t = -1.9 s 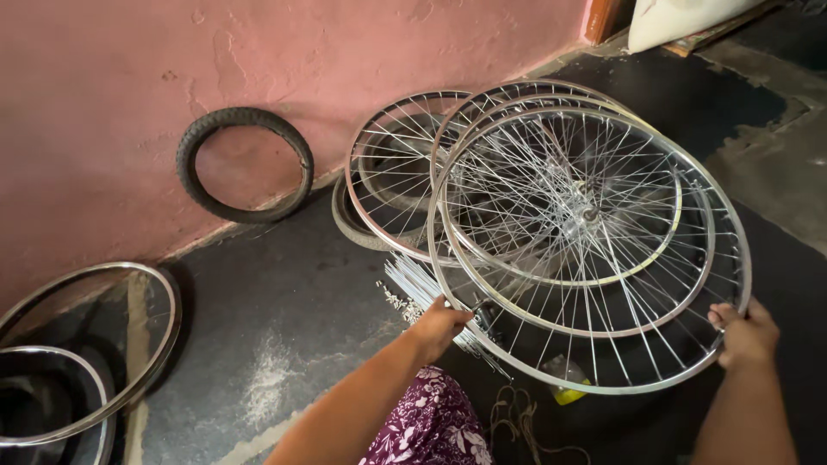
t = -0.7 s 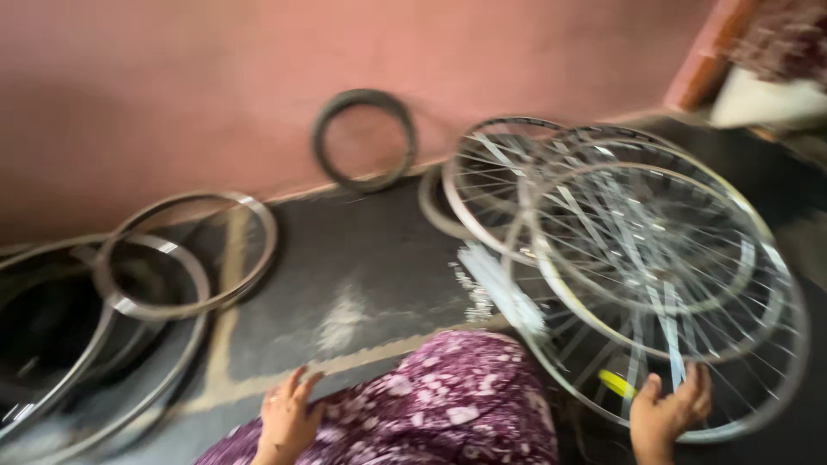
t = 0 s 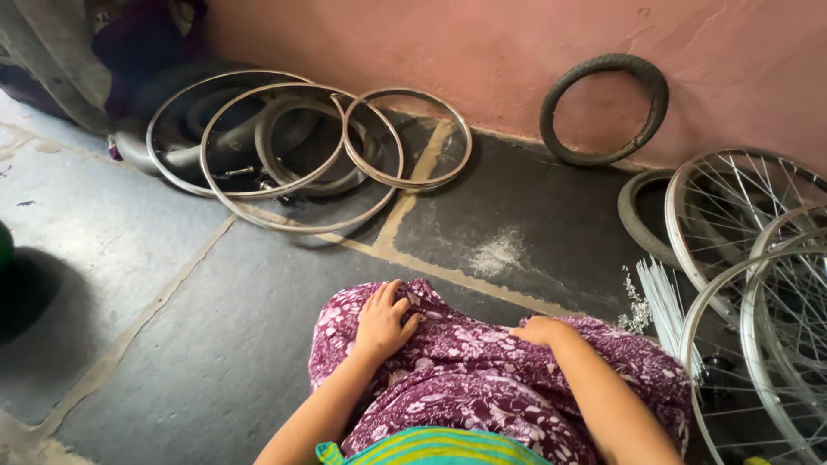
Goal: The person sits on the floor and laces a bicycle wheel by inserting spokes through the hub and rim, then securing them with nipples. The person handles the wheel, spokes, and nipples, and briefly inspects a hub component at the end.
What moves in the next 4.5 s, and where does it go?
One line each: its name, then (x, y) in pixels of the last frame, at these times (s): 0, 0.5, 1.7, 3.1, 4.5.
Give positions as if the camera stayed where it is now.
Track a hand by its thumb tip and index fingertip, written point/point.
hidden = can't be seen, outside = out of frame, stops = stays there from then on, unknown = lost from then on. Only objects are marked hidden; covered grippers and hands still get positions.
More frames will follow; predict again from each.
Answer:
left hand: (419, 314)/(409, 302) (428, 349)/(422, 347) (364, 330)/(357, 309) stops
right hand: (502, 332)/(523, 332) (543, 364)/(572, 374) (589, 303)/(600, 299) (651, 365)/(669, 371) (676, 331)/(704, 316)

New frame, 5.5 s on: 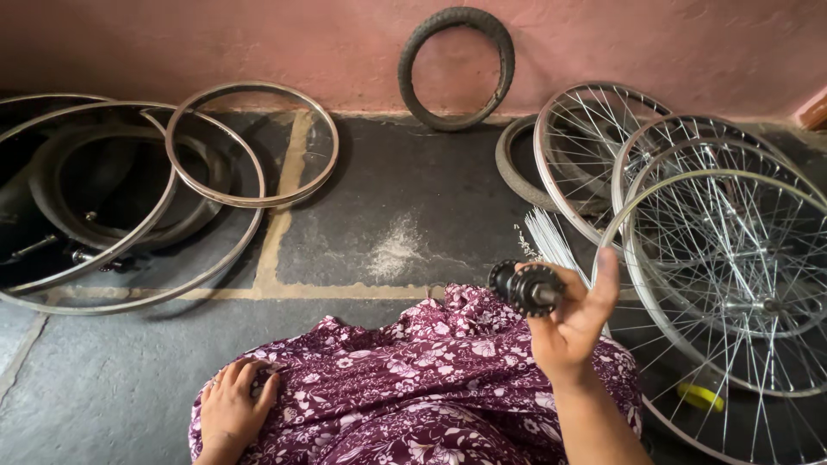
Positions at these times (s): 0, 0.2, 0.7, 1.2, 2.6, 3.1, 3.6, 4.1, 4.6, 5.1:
black bicycle hub: (525, 287) (511, 304) (508, 307) (490, 296) (457, 265) (457, 266) (466, 277) (476, 281) (451, 271) (421, 282)
left hand: (275, 379)/(262, 364) (275, 378)/(261, 364) (276, 377)/(262, 363) (263, 373)/(258, 351) (440, 292)/(415, 254) (434, 289)/(421, 259) (439, 298)/(426, 271) (452, 304)/(435, 270) (433, 295)/(413, 262) (434, 300)/(410, 262)
right hand: (531, 296)/(605, 253) (538, 308)/(563, 242) (535, 298)/(493, 274) (516, 297)/(505, 276) (469, 275)/(475, 240) (467, 276)/(477, 256) (478, 290)/(496, 268) (488, 293)/(504, 273) (464, 288)/(475, 254) (436, 287)/(423, 282)

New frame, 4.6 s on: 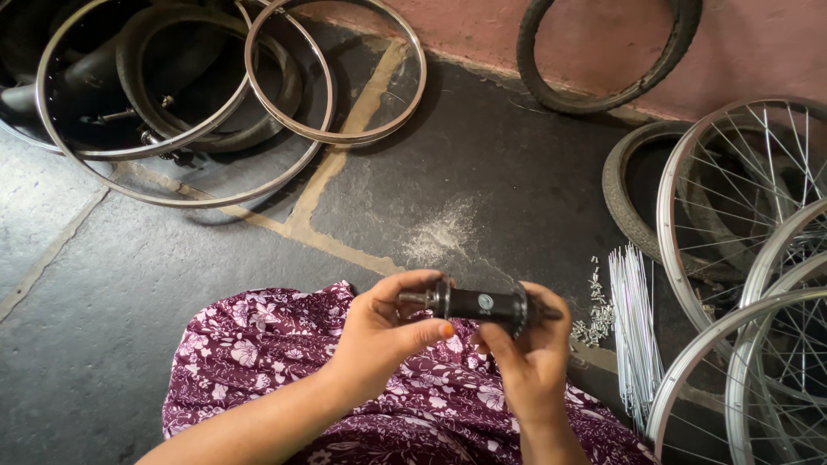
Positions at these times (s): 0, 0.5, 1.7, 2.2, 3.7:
black bicycle hub: (481, 306) (444, 299) (441, 287) (379, 282) (346, 295)
bundle of silver spokes: (634, 332) (634, 332) (634, 332) (634, 332) (604, 304)
left hand: (445, 331)/(440, 277) (447, 333)/(439, 273) (430, 310)/(435, 265) (362, 286)/(369, 259) (327, 299)/(338, 275)
right hand: (489, 332)/(521, 295) (461, 309)/(450, 293) (456, 295)/(432, 297) (545, 289)/(562, 280) (603, 337)/(615, 330)

